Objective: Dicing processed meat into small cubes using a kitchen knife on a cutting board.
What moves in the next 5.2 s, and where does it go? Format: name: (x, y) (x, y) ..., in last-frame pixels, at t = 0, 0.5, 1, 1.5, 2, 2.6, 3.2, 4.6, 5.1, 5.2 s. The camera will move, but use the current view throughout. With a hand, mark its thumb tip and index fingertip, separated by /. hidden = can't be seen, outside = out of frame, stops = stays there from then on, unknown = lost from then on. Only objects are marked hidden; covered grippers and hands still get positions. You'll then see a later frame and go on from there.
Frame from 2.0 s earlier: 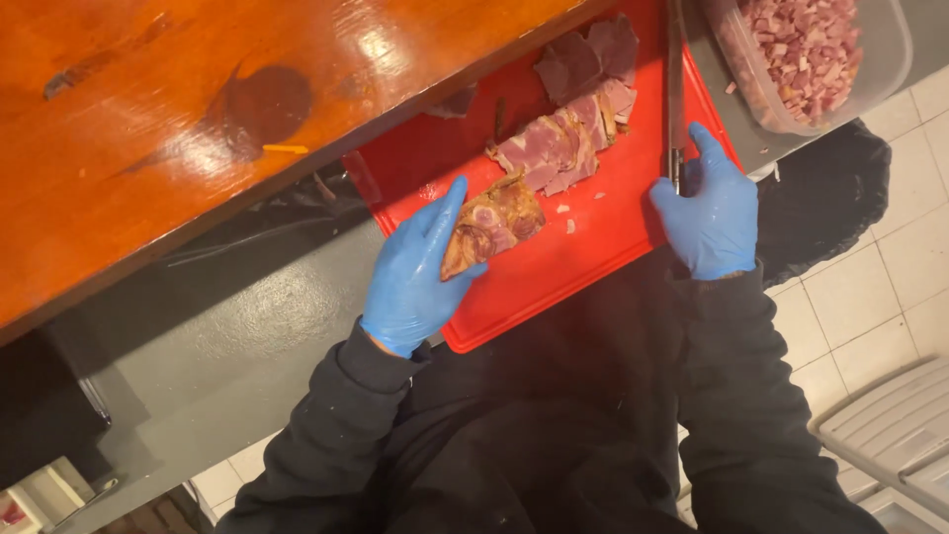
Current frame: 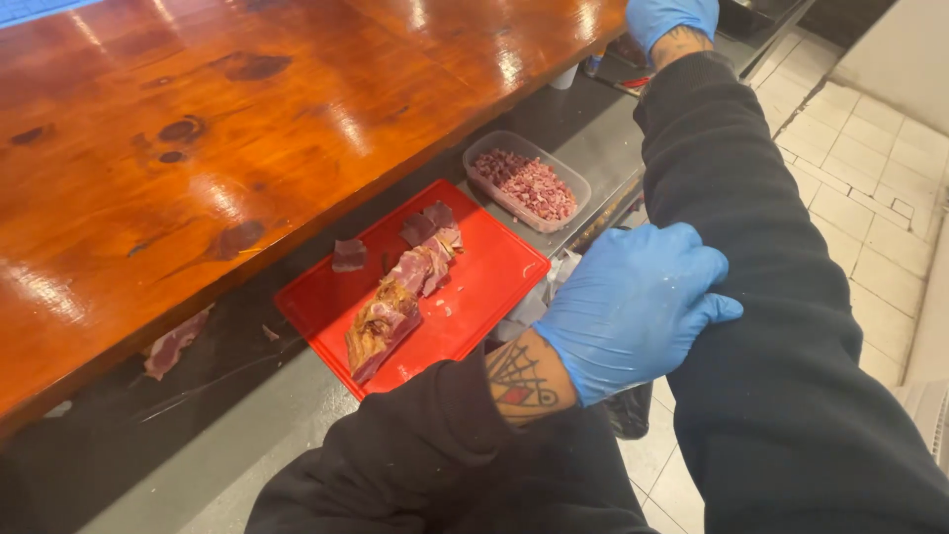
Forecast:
black-handled kitchen knife: hidden (708, 11) (381, 362) (424, 338) (379, 331) (372, 328) (372, 326) (413, 283) (379, 326) (377, 327)
chunk of cured meat with brown rind: (381, 329) (381, 329) (381, 329) (362, 345) (391, 344) (392, 341) (392, 343) (377, 339) stops
left hand: (732, 302)/(698, 290) (650, 122)/(664, 36) (419, 215)/(414, 181) (398, 360)/(362, 326) (414, 357)/(384, 317) (404, 357)/(385, 321) (402, 357)/(386, 321) (396, 352)/(366, 318) stops

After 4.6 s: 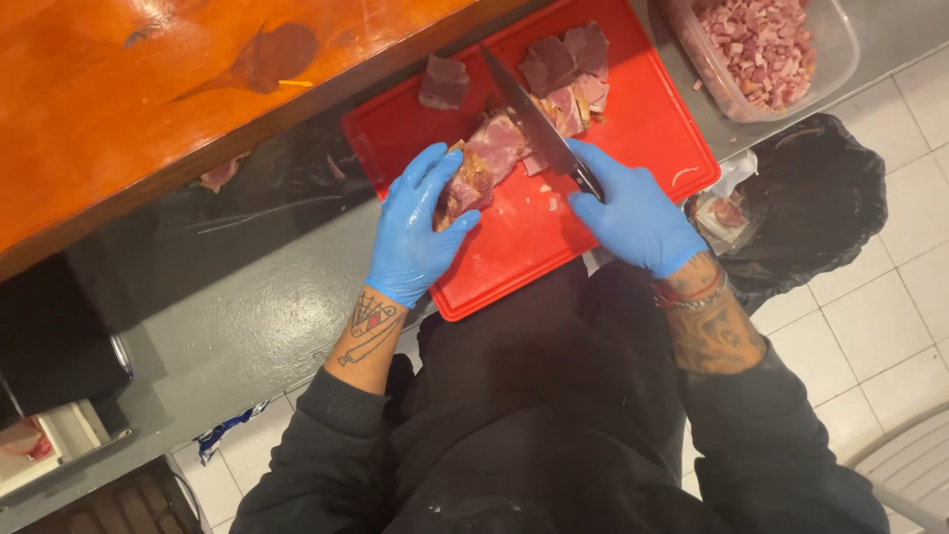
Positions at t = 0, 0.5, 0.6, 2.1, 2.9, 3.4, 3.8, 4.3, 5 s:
black-handled kitchen knife: (546, 133) (496, 183) (495, 182) (467, 168) (474, 202) (479, 196) (471, 180) (561, 183) (545, 133)
chunk of cured meat with brown rind: (463, 187) (461, 194) (464, 191) (464, 201) (453, 192) (458, 198) (457, 200) (454, 204) (462, 212)
pile of pink meat slices: (552, 101) (552, 101) (552, 101) (552, 101) (552, 101) (552, 101) (552, 101) (552, 101) (534, 84)
left hand: (481, 211)/(457, 157) (487, 210)/(462, 163) (487, 211)/(461, 158) (487, 209)/(473, 175) (479, 202)/(461, 171) (488, 214)/(468, 179) (485, 214)/(461, 180) (469, 231)/(436, 173) (477, 247)/(449, 178)
right hand: (572, 201)/(561, 148) (548, 253)/(530, 200) (546, 253)/(530, 200) (509, 237)/(494, 187) (508, 266)/(490, 212) (507, 252)/(494, 203) (500, 237)/(483, 190) (609, 206)/(606, 179) (594, 137)/(586, 122)

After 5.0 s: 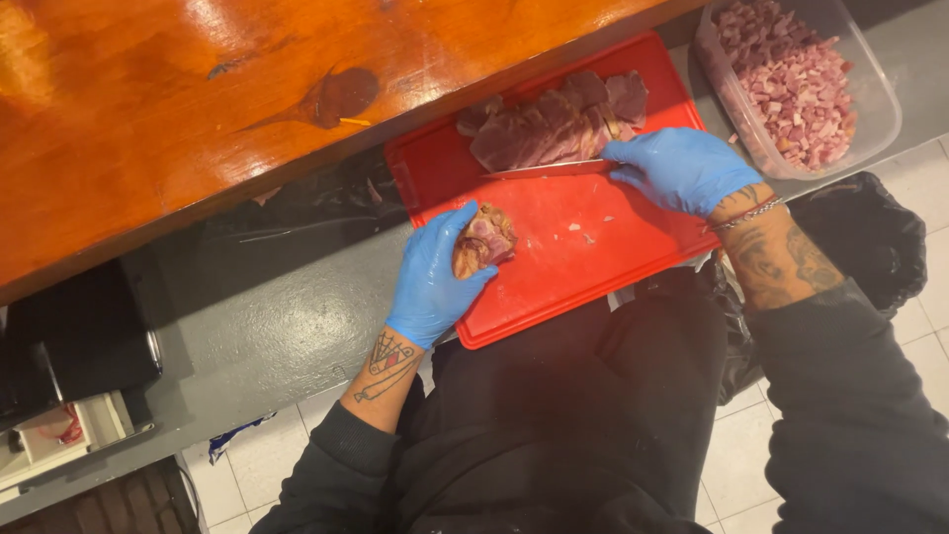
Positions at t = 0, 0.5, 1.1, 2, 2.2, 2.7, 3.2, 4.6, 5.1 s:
black-handled kitchen knife: (571, 168) (536, 209) (517, 232) (501, 216) (512, 236) (512, 232) (505, 248) (618, 278) (543, 237)
chunk of cured meat with brown rind: (483, 240) (493, 227) (493, 233) (490, 232) (492, 233) (489, 232) (473, 230) (491, 255) (507, 226)
pile of pink meat slices: (564, 122) (528, 151) stops
left hand: (496, 275)/(474, 208) (514, 254)/(483, 196) (509, 251)/(496, 206) (513, 247)/(491, 208) (508, 248)/(489, 208) (505, 249)/(482, 208) (499, 240)/(464, 206) (510, 284)/(479, 220) (528, 249)/(498, 193)
right hand: (619, 176)/(613, 160) (586, 279)/(566, 218) (561, 296)/(546, 246) (533, 280)/(521, 233) (547, 316)/(536, 258) (520, 296)/(525, 239) (533, 311)/(520, 263) (648, 364)/(647, 296) (583, 319)/(565, 259)

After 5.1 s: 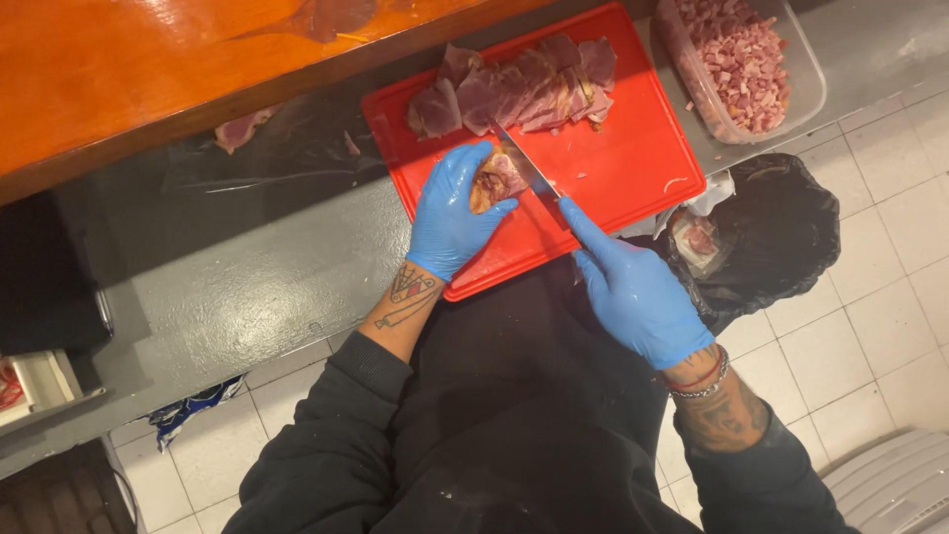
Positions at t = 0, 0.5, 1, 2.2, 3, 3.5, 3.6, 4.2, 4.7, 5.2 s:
black-handled kitchen knife: (540, 181) (508, 175) (514, 185) (502, 173) (528, 207) (593, 153) (596, 160) (652, 143) (645, 136) (638, 137)
chunk of cured meat with brown rind: (497, 179) (486, 184) (480, 180) (484, 173) (470, 166) (509, 176) (502, 169) (460, 217) stops
thick pink meat slice: hidden hidden hidden hidden (553, 151) (553, 151) (553, 151) (544, 165) (579, 164) hidden
left hand: (518, 204)/(488, 144) (517, 208)/(491, 153) (513, 204)/(490, 153) (502, 201)/(479, 151) (471, 184)/(455, 152) (518, 204)/(501, 122) (515, 195)/(486, 112) (525, 175)/(516, 158) (564, 177)/(564, 156) (444, 106)/(428, 82)
right hand: (580, 262)/(561, 204) (560, 256)/(545, 201) (570, 273)/(558, 220) (534, 257)/(526, 201) (561, 275)/(546, 228) (601, 226)/(610, 181) (603, 230)/(612, 191) (629, 206)/(654, 173) (619, 200)/(646, 162) (628, 196)/(644, 163)

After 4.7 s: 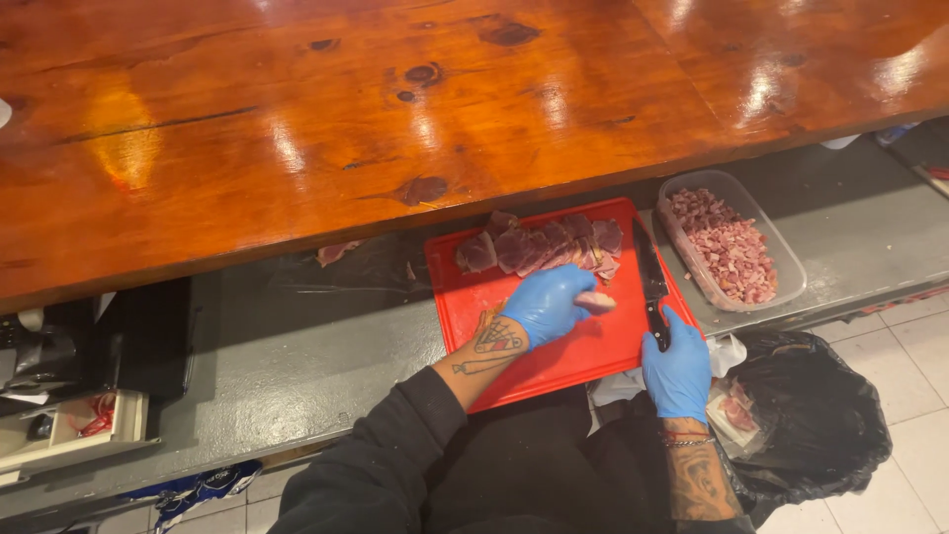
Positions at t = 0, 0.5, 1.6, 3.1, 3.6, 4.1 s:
black-handled kitchen knife: (651, 282) (648, 284) (662, 279) (592, 264) stops
chunk of cured meat with brown rind: (488, 319) (488, 319) (508, 315) (506, 304) (514, 302) (513, 300)
left hand: (586, 311)/(585, 296) (495, 258)/(485, 243) (523, 346)/(509, 280) (521, 324)/(501, 276) stops
right hand: (643, 338)/(664, 308) (653, 338)/(665, 310) (671, 326)/(673, 311) unknown

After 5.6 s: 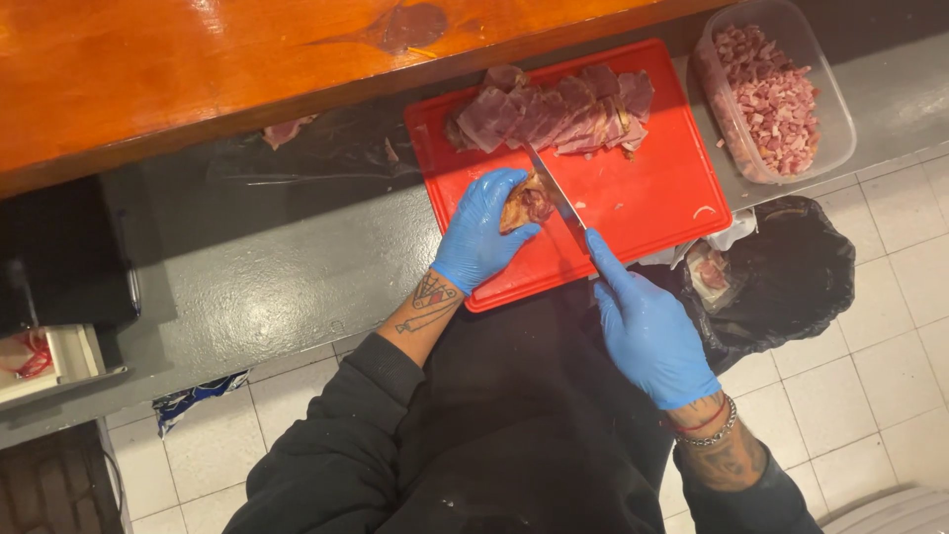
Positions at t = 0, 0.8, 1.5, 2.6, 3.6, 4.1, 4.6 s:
black-handled kitchen knife: (565, 205) (552, 203) (580, 276) (574, 242) (520, 192) (521, 187) (610, 203)
chunk of cured meat with brown rind: (525, 203) (525, 203) (519, 218) (517, 230) (509, 222) (507, 215) (505, 240)
left hand: (539, 233)/(523, 176) (537, 227)/(516, 178) (498, 251)/(502, 181) (530, 258)/(524, 213) (524, 244)/(514, 209) (520, 238)/(511, 206) (515, 229)/(512, 163)
right hand: (605, 292)/(591, 237) (594, 277)/(592, 222) (595, 334)/(599, 282) (593, 327)/(587, 271) (552, 279)/(542, 233) (550, 280)/(536, 232) (623, 293)/(626, 239)

